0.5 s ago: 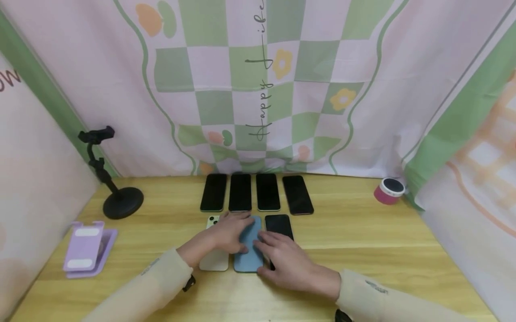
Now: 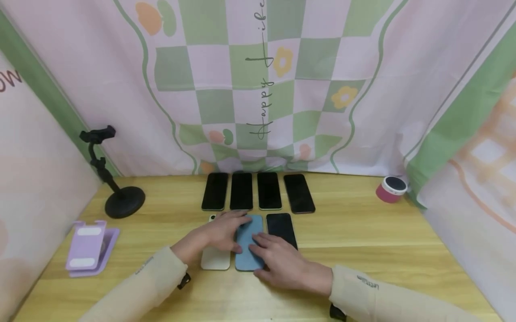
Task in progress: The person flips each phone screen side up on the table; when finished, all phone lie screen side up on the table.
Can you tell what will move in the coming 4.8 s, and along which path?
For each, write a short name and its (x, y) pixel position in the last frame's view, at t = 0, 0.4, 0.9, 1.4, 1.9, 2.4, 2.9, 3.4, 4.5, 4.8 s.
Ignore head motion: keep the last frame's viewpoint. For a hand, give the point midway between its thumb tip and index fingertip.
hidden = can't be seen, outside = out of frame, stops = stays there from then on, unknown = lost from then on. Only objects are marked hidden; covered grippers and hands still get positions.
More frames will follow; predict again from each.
left hand: (259, 233) (259, 232) (261, 213) (257, 217) (255, 216) (255, 216) (270, 219) (275, 210) (261, 234) (260, 234)
right hand: (262, 258) (262, 258) (262, 257) (262, 257) (268, 243) (271, 237) (272, 240) (276, 243) (265, 259) (266, 259)

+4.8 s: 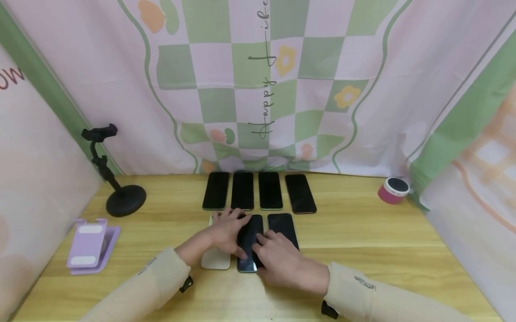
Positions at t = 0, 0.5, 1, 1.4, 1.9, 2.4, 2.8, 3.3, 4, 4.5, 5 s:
pale yellow phone: (217, 242) (217, 242) (217, 241) (217, 241) (217, 241) (217, 239) (216, 237) (215, 239) (227, 239) (226, 238) (218, 239)
left hand: (261, 234) (243, 224) (227, 226) (227, 225) (231, 216) (224, 219) (225, 216) (221, 214) (241, 213) (238, 213) (226, 233)
right hand: (267, 259) (251, 251) (231, 257) (231, 258) (232, 258) (232, 258) (231, 254) (235, 235) (244, 239) (247, 240) (238, 240)

